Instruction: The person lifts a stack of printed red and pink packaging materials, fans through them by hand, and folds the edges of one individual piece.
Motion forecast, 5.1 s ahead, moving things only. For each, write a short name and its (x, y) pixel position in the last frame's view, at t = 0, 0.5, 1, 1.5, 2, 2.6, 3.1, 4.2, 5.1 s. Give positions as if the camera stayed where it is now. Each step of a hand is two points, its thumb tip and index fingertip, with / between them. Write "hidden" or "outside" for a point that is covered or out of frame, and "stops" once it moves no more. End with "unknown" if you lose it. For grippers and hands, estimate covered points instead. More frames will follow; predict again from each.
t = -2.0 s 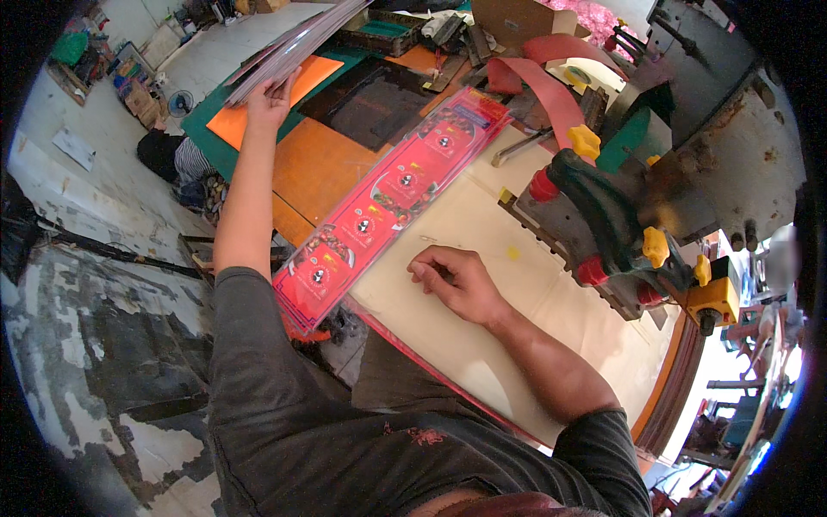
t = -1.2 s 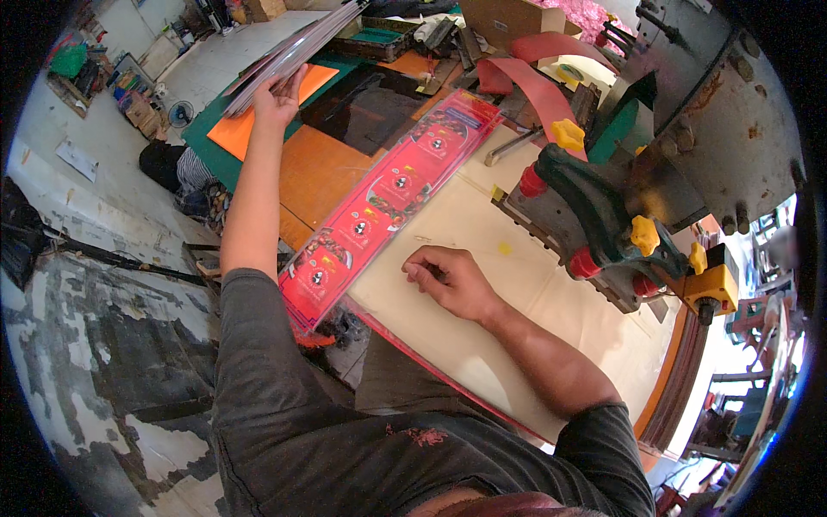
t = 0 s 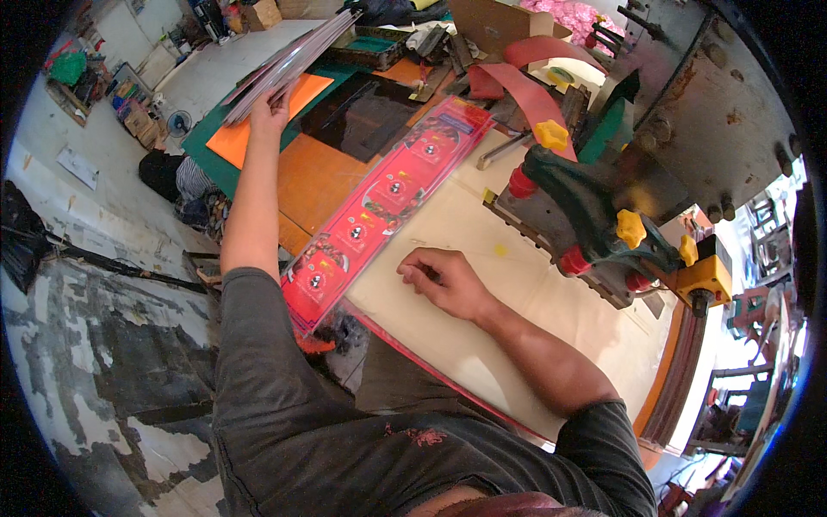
stack of red printed packaging sleeves: (289, 66) (285, 64) (278, 70) (284, 78) (285, 97) (306, 188) (365, 243) (329, 159) (349, 102)
left hand: (270, 87)/(273, 79) (254, 95)/(259, 84) (236, 123)/(243, 114) (230, 155)/(243, 144) (231, 175)/(238, 162) (274, 272)/(252, 243) (362, 335)/(325, 303) (345, 274)/(333, 246) (370, 245)/(359, 207)
right hand: (407, 273)/(405, 273) (404, 272)/(403, 272) (403, 272)/(402, 270) (400, 269)/(400, 268) (399, 267)/(399, 267) (399, 260)/(397, 264) (414, 237)/(392, 242) (401, 286)/(382, 231) (423, 258)/(409, 204)

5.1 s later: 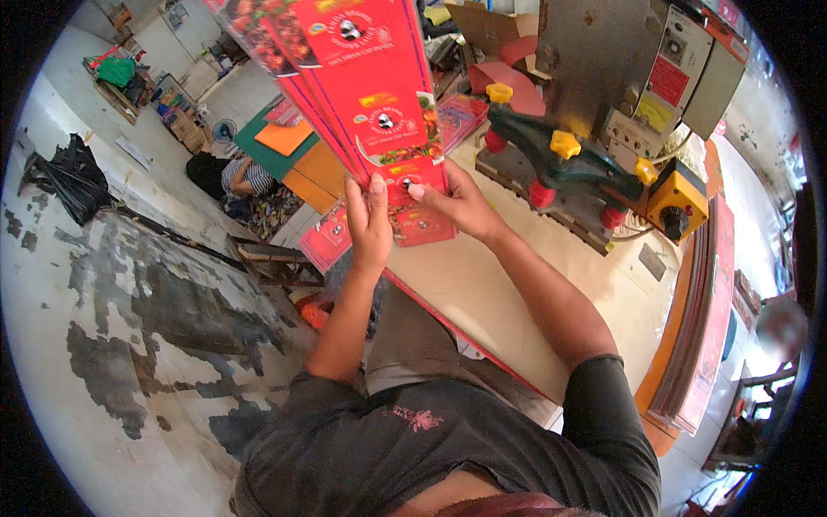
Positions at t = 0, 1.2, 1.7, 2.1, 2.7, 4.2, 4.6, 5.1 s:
stack of red printed packaging sleeves: (362, 84) (375, 47) (352, 143) (373, 164) (390, 163) (397, 166) stops
single red printed packaging sleeve: hidden hidden hidden hidden hidden (383, 161) (386, 157) (363, 157)
left hand: (376, 179)/(372, 158) (368, 160)/(375, 149) (319, 167)/(331, 166) (345, 171)/(353, 181) (371, 159)/(364, 169) (396, 167)/(373, 137) (397, 175)/(379, 138) (371, 149)/(358, 125)
right hand: (414, 190)/(408, 157) (419, 201)/(423, 165) (410, 229)/(403, 202) (412, 222)/(419, 210) (411, 222)/(415, 214) (408, 220)/(418, 224) stops

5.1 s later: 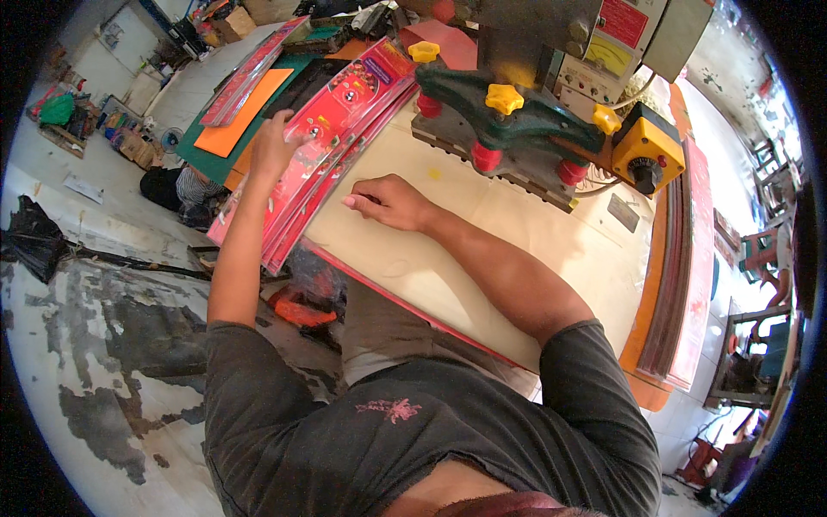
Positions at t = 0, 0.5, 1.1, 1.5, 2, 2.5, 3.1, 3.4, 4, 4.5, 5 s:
single red printed packaging sleeve: (300, 145) (277, 187) (307, 238) (320, 247) (340, 264) (331, 266) (348, 283) (384, 306) (406, 311) (405, 315) (404, 291)
left hand: (307, 135)/(291, 113) (239, 186)/(232, 204) (261, 252)/(261, 270) (281, 262)/(281, 268) (295, 251)/(295, 248) (323, 198)/(327, 190) (352, 217)/(362, 212) (400, 252)/(411, 248) (440, 256)/(439, 236) (439, 264)/(447, 222) (442, 221)/(444, 189)
right hand: (349, 202)/(365, 207) (353, 188)/(365, 202) (369, 171)/(369, 193) (371, 169)/(376, 195) (368, 181)/(369, 197) (357, 169)/(358, 189) (383, 172)/(375, 131) (445, 222)/(438, 180) (508, 245)/(501, 234) (511, 237)/(507, 260) (482, 268)/(487, 237)

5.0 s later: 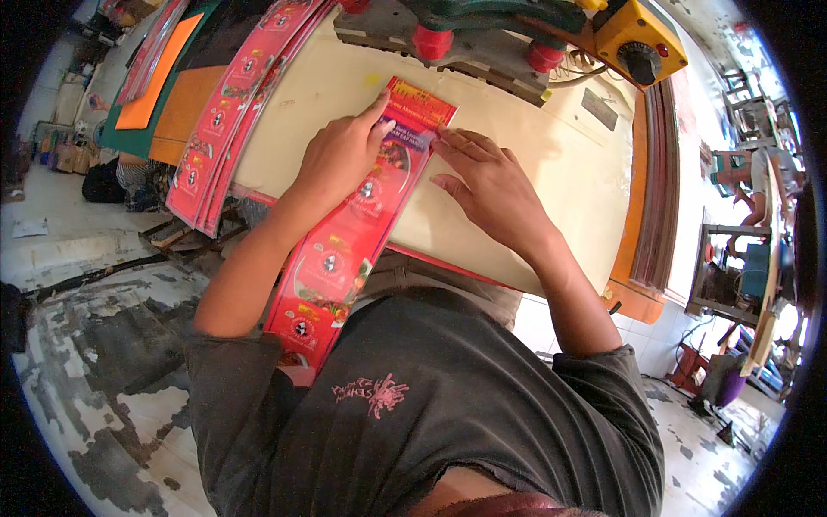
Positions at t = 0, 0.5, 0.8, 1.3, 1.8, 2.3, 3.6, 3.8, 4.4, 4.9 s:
single red printed packaging sleeve: (355, 220) (376, 222) (385, 222) stops
left hand: (386, 130)/(384, 94) (421, 118)/(398, 79) (427, 117)/(405, 78) (425, 114)/(409, 77) (426, 113)/(409, 85) (428, 115)/(401, 96) (405, 138)/(400, 107) (397, 144)/(398, 113) stops
right hand: (443, 178)/(444, 141) (447, 158)/(456, 116) (450, 156)/(458, 115) (452, 156)/(461, 114) (454, 157)/(462, 114) (455, 157)/(464, 115) (439, 176)/(437, 147) stops

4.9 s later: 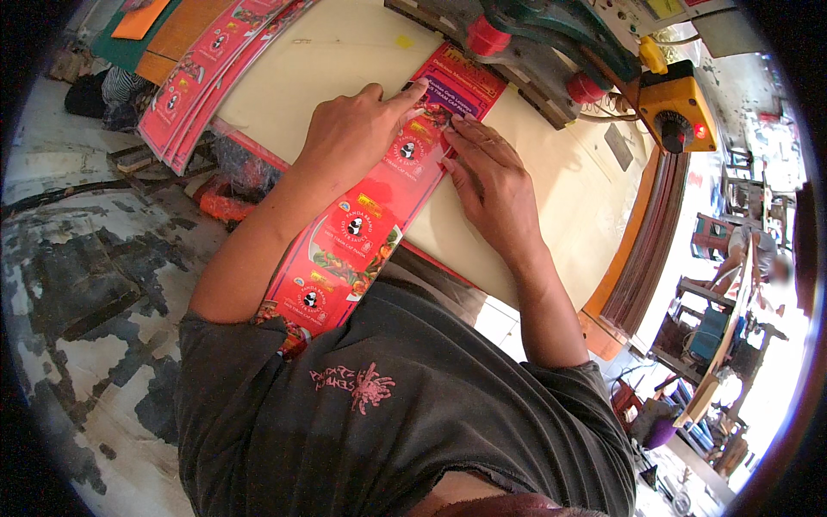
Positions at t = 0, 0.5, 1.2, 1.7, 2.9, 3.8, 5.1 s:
single red printed packaging sleeve: (375, 198) (374, 198) (375, 197) (375, 196) (375, 197) (370, 201) (330, 214)
left hand: (407, 117)/(421, 83) (411, 116)/(423, 82) (408, 117)/(422, 83) (408, 118)/(424, 82) (408, 117)/(424, 83) (407, 118)/(424, 80) (371, 196)/(409, 157)
right hand: (450, 164)/(451, 132) (451, 163)/(452, 132) (453, 163)/(452, 132) (452, 163)/(452, 133) (453, 164)/(452, 133) (458, 158)/(462, 127) (492, 141)/(492, 140)

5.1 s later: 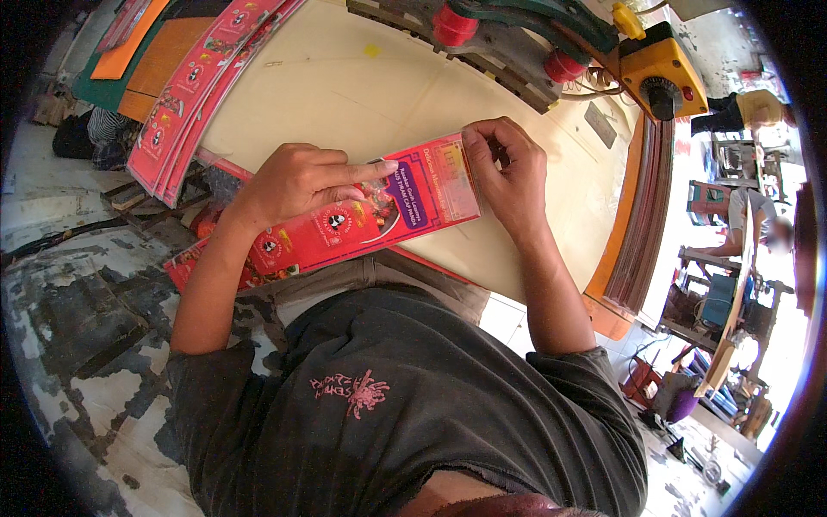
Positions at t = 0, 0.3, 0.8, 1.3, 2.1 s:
single red printed packaging sleeve: (320, 229) (320, 229) (328, 225) (335, 217) (282, 197)
thin clear plastic strip: hidden hidden (486, 166) (498, 157) (544, 153)
left hand: (358, 206)/(391, 164) (360, 206)/(390, 165) (363, 198)/(389, 160) (354, 186)/(342, 166) (276, 153)/(255, 167)
right hand: (471, 136)/(471, 135) (470, 140)/(475, 140) (494, 136)/(500, 137) (531, 120)/(512, 124) (610, 133)/(595, 140)

